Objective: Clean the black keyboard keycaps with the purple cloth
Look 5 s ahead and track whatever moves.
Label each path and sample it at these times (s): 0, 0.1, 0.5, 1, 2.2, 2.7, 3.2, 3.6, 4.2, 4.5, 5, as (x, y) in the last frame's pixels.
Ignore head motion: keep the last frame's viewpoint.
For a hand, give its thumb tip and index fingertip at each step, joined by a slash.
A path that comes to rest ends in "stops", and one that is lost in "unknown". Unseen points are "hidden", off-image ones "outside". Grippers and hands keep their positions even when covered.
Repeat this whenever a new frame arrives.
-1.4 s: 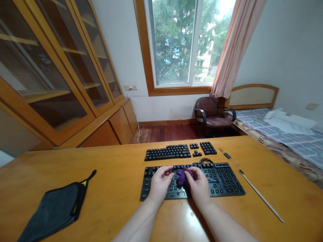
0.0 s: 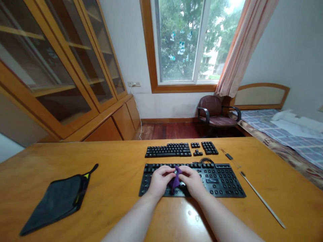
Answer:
purple cloth: (176, 180) (176, 180) (177, 179) (176, 179) (175, 182) (177, 181) (174, 178) (177, 181) (179, 179) (180, 187) (180, 187)
black keycap: (176, 171) (176, 172) (175, 169) (174, 171) hidden (175, 171) (173, 173) (171, 174) (169, 174) (169, 170) (175, 175)
left hand: (174, 174)/(175, 172) (174, 173)/(176, 171) (175, 174)/(174, 168) (175, 174)/(177, 167) (174, 173)/(172, 162) (175, 175)/(173, 166) (173, 177)/(172, 171) (174, 178)/(173, 173) (174, 175)/(169, 172) (172, 173)/(168, 169) (173, 174)/(173, 166)
right hand: (178, 175)/(176, 172) (179, 173)/(177, 173) (179, 171)/(178, 168) (177, 172)/(176, 170) (178, 174)/(177, 172) (178, 172)/(177, 170) (176, 177)/(177, 167) (178, 173)/(178, 166) (182, 170)/(182, 166) (186, 177)/(184, 180) (177, 179)/(173, 172)

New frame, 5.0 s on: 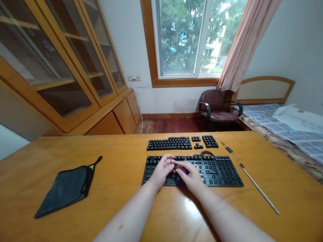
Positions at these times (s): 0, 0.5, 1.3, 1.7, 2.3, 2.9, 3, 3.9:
black keycap: (176, 166) (178, 165) (163, 150) hidden hidden hidden hidden hidden
left hand: (174, 165)/(174, 158) (175, 167)/(177, 162) (163, 153)/(165, 148) (168, 160)/(170, 158) (170, 163)/(171, 160) stops

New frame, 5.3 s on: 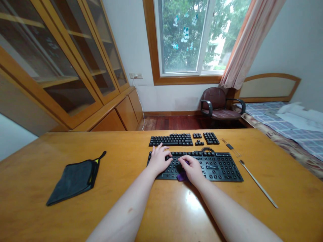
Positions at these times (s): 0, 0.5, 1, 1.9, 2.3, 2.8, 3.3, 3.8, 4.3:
purple cloth: (182, 176) (182, 178) (181, 178) (181, 177) (181, 177) (181, 177) (183, 174) (181, 167) (179, 168)
black keycap: hidden hidden hidden hidden hidden hidden (169, 158) (175, 160) (177, 162)
left hand: (171, 159)/(171, 158) (166, 153)/(165, 155) (165, 130)/(165, 133) (170, 134)/(170, 135) (170, 133)/(170, 134) (169, 133)/(169, 134) (170, 158)/(170, 156) (176, 163)/(175, 157) (177, 166)/(176, 160)
right hand: (181, 159)/(179, 163) (181, 160)/(179, 163) (180, 160)/(178, 164) (180, 160)/(178, 163) (180, 160)/(178, 164) (180, 160)/(177, 163) (185, 160)/(179, 162) (183, 159)/(184, 153) (182, 160)/(179, 158)

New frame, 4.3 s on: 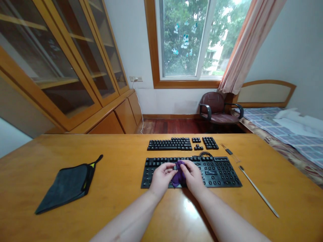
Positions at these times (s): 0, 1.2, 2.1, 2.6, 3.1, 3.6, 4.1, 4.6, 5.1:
right hand: (181, 165)/(178, 163) (179, 167)/(176, 163) (178, 172)/(176, 166) (179, 170)/(177, 163) (180, 168)/(181, 167) (176, 173)/(175, 165) (178, 168)/(176, 167) stops

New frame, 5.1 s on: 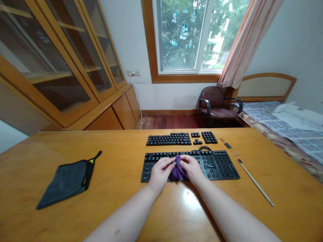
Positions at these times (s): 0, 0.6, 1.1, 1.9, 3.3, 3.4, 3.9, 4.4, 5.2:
purple cloth: (178, 169) (177, 169) (176, 172) (177, 171) (177, 171) (178, 171) (185, 169) (183, 168) (182, 165)
black keycap: (175, 163) (174, 162) (175, 162) hidden hidden hidden (168, 160) (175, 163) (168, 158)
left hand: (173, 165)/(175, 159) (173, 164)/(174, 159) (172, 165)/(174, 161) (173, 166)/(174, 162) (173, 169)/(174, 166) (174, 168)/(174, 166) (169, 163)/(167, 155) (173, 166)/(170, 151) (167, 161)/(168, 155)
right hand: (178, 162)/(176, 159) (177, 162)/(176, 159) (176, 165)/(176, 163) (177, 163)/(176, 161) (176, 166)/(180, 163) (177, 164)/(181, 161) (187, 163)/(188, 162) (177, 167)/(174, 158) (177, 163)/(176, 160)

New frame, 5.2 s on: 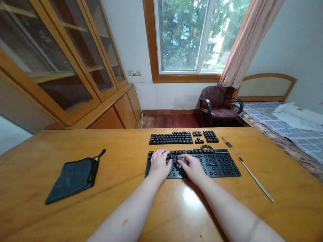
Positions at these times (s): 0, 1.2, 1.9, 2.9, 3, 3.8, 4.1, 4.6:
left hand: (170, 159)/(171, 153) (171, 160)/(171, 156) (171, 160)/(171, 156) (173, 163)/(175, 157) (173, 163)/(175, 157) (173, 161)/(175, 156) (169, 158)/(172, 156) (171, 131)/(172, 130)
right hand: (180, 161)/(179, 158) (177, 158)/(176, 155) (178, 155)/(177, 154) (177, 158)/(176, 157) (177, 158)/(176, 157) (177, 156)/(175, 156) stops

